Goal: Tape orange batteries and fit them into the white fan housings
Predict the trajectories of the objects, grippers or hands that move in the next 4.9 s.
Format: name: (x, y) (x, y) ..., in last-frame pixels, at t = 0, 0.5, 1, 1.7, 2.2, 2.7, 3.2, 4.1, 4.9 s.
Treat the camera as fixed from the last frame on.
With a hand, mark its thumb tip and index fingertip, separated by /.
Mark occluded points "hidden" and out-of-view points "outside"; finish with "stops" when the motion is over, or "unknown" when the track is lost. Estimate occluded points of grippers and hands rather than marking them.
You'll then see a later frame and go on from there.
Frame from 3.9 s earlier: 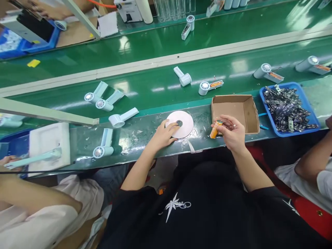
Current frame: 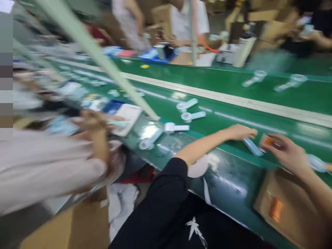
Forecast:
white tape roll: (198, 166) (198, 166) (198, 166) (198, 166) (198, 166) (192, 163) (213, 163) (239, 191) (208, 177)
orange battery: (269, 141) (272, 150) (278, 156) (279, 163) (300, 174) outside outside outside hidden
orange battery: (276, 209) (276, 209) (276, 209) (276, 209) (276, 209) (276, 209) (276, 209) (279, 215) (287, 178)
white fan housing: (252, 145) (256, 148) (265, 152) (270, 156) (271, 152) (304, 164) stops
white fan housing: (192, 116) (192, 116) (192, 116) (192, 116) (192, 116) (192, 116) (192, 116) (192, 116) (226, 127)
left hand: (251, 139)/(250, 141) (253, 140)/(253, 140) (261, 145)/(257, 140) (244, 149)/(242, 142) (217, 165)/(221, 160) (191, 172)/(193, 161) (214, 181)/(210, 163) (228, 197)/(241, 193) (227, 134)/(227, 132)
right hand: (259, 142)/(259, 136) (260, 152)/(257, 142) (259, 155)/(257, 146) (266, 157)/(261, 151) (266, 157)/(263, 154) (263, 172)/(261, 165) (230, 245)/(233, 244) (283, 216)/(282, 199) (291, 188)/(302, 172)

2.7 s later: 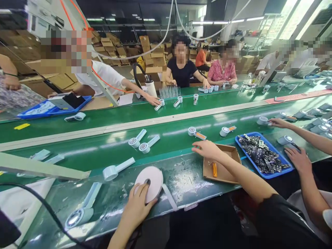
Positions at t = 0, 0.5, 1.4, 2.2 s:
white tape roll: (149, 183) (162, 166) (183, 171) (165, 181)
orange battery: (214, 169) (214, 169) (205, 165) (195, 143)
white fan housing: (149, 144) (149, 144) (149, 144) (159, 139)
left hand: (154, 192)/(151, 181) (172, 181)/(163, 170) (185, 182)/(187, 171) (167, 141)/(167, 140)
right hand: (192, 149)/(191, 146) (197, 213)/(202, 211) (203, 164)/(202, 156) (194, 146)/(198, 136)

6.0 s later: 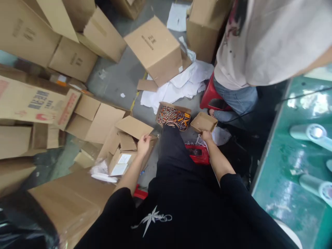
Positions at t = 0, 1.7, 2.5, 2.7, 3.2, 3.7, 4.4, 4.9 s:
left hand: (157, 136)/(156, 134) (175, 113)/(170, 111) (174, 112)/(173, 112) (176, 113)/(175, 112) (175, 112)/(174, 111) (175, 114)/(175, 111) (177, 115)/(177, 113) (180, 117)/(181, 113)

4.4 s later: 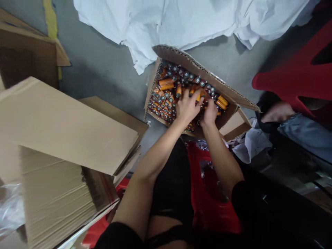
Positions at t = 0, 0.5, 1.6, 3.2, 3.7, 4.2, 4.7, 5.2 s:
handful of orange batteries: (200, 99) (205, 101) (227, 132) (233, 125) stops
left hand: (201, 99)/(201, 90) (206, 103)/(209, 92) (229, 145)/(232, 140) unknown
right hand: (209, 98)/(204, 97) (211, 102)/(207, 99) (232, 132)/(231, 132) (218, 96)/(214, 90) unknown

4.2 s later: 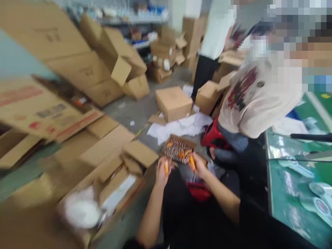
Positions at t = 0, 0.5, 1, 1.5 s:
orange battery: (167, 167) (168, 191) (151, 214) (95, 182)
orange battery: (192, 163) (188, 180) (181, 183) hidden
left hand: (164, 154)/(167, 160) (155, 180)/(165, 175) (145, 193)/(146, 195) (94, 163)/(90, 164)
right hand: (192, 148)/(187, 159) (198, 160)/(177, 168) (184, 178)/(174, 174) (198, 184)/(199, 184)

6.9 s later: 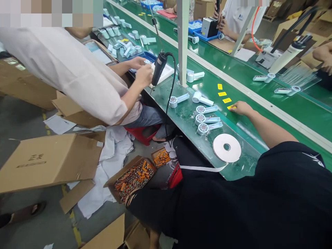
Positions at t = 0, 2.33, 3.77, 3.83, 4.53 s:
right hand: (229, 109)/(231, 108) (176, 154)/(168, 154) (140, 183)/(133, 178) (140, 184)/(132, 179) (139, 185)/(135, 180)

